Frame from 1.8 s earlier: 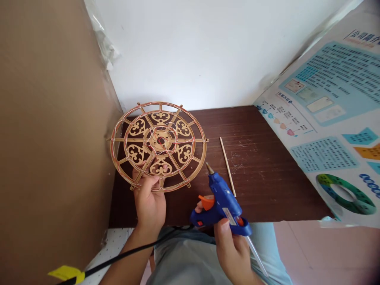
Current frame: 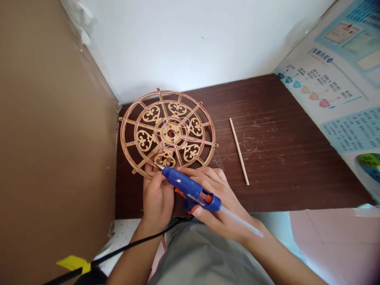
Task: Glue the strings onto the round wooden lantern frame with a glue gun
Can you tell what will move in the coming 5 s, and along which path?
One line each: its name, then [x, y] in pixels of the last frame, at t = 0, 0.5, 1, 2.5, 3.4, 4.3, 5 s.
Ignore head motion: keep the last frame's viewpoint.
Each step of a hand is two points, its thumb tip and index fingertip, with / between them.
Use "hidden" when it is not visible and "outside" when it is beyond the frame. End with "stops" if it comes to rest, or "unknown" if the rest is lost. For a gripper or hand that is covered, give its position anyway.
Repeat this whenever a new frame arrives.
round wooden lantern frame with strings: [170, 134] [169, 133] [171, 131] [155, 124] stops
blue hot glue gun: [191, 189] [189, 207] [190, 207] [199, 192] [198, 191] stops
left hand: [171, 167]/[159, 151] [174, 169]/[157, 149] [174, 168]/[157, 149] [164, 161]/[145, 142] stops
right hand: [190, 215]/[179, 185] [189, 238]/[181, 196] [190, 239]/[177, 192] [193, 206]/[187, 201] [191, 203]/[188, 204] stops

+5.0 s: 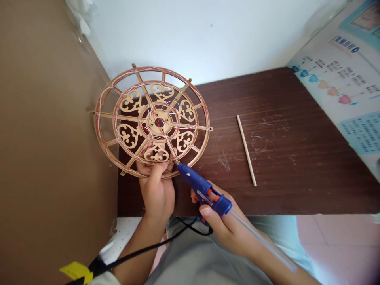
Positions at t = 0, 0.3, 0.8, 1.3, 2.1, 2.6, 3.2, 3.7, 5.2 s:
round wooden lantern frame with strings: [158, 122] [159, 124] [160, 127] [161, 128] [152, 124] [161, 136] [191, 149] [195, 151] [189, 151]
blue hot glue gun: [204, 189] [220, 194] hidden hidden [223, 194] [214, 197] stops
left hand: [168, 160]/[148, 140] [167, 160]/[149, 140] [167, 160]/[149, 143] [170, 162]/[153, 147] [167, 177]/[142, 152] [174, 194]/[143, 158] [203, 214]/[162, 170] [208, 216]/[166, 170] [169, 192]/[168, 167]
right hand: [195, 202]/[193, 204] [215, 212]/[195, 188] unknown

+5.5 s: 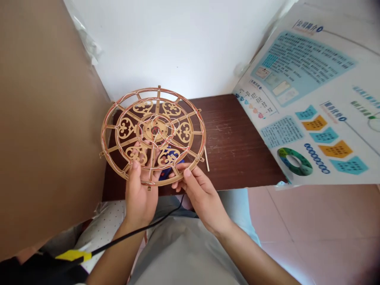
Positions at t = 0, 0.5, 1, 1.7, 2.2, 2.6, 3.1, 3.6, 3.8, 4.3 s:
round wooden lantern frame with strings: [154, 132] [132, 122] [130, 125] [138, 138] [152, 140] [161, 138] [168, 132] stops
left hand: [134, 155]/[142, 142] [106, 149]/[120, 133] [100, 160]/[115, 136] [134, 172]/[130, 151] [148, 182]/[143, 161] [159, 182]/[151, 158] [153, 179]/[148, 169] [150, 177]/[147, 168] [150, 176]/[148, 168] [155, 182]/[154, 167]
right hand: [187, 168]/[177, 170] [169, 189]/[165, 180] [170, 178]/[171, 170] [170, 178]/[167, 169] [193, 177]/[182, 167] [196, 176]/[190, 166] [189, 185]/[188, 174] [188, 188]/[187, 176] [189, 189]/[188, 177] [195, 183]/[191, 171]

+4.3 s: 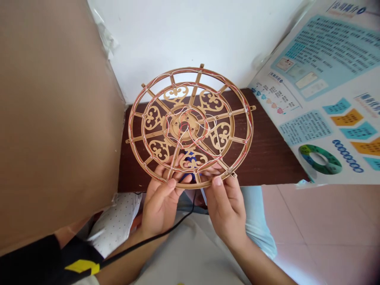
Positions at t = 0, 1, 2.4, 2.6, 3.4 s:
round wooden lantern frame with strings: [186, 127] [169, 134] [170, 138] [165, 136] [159, 131]
blue hot glue gun: [191, 161] [191, 161] [190, 167] [191, 169] [199, 186]
left hand: [174, 175]/[172, 160] [164, 179]/[163, 161] [168, 169]/[169, 157] [164, 168]/[165, 154] [163, 166]/[158, 145]
right hand: [214, 177]/[209, 166] [216, 183]/[202, 171] [184, 168]/[188, 163] unknown

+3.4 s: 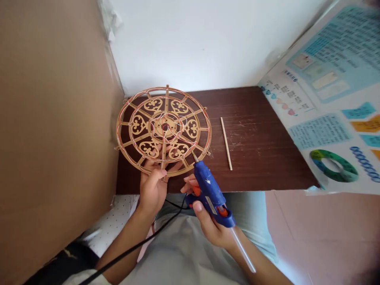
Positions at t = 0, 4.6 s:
round wooden lantern frame with strings: [164, 128] [187, 127]
blue hot glue gun: [210, 192] [206, 169]
left hand: [168, 169]/[162, 145] [158, 152]/[158, 140]
right hand: [193, 204]/[189, 180] [201, 197]/[182, 171]

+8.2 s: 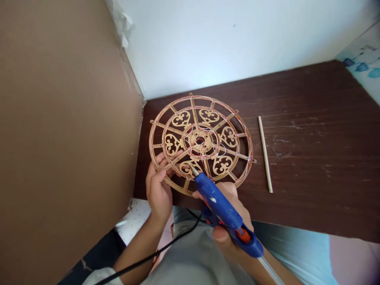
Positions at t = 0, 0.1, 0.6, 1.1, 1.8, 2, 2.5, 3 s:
blue hot glue gun: [224, 212] [231, 204] [225, 192] [213, 196] [210, 197] [211, 197] [211, 197] [203, 196]
left hand: [165, 167]/[169, 152] [165, 165]/[169, 152] [175, 162]/[169, 153] [172, 161]/[168, 156] stops
right hand: [217, 241]/[196, 191] [221, 229]/[202, 185] [211, 206]/[200, 185] [199, 206]/[193, 195] [197, 209]/[191, 197] [197, 208]/[190, 197] [198, 209]/[191, 195] [190, 201]/[189, 201]

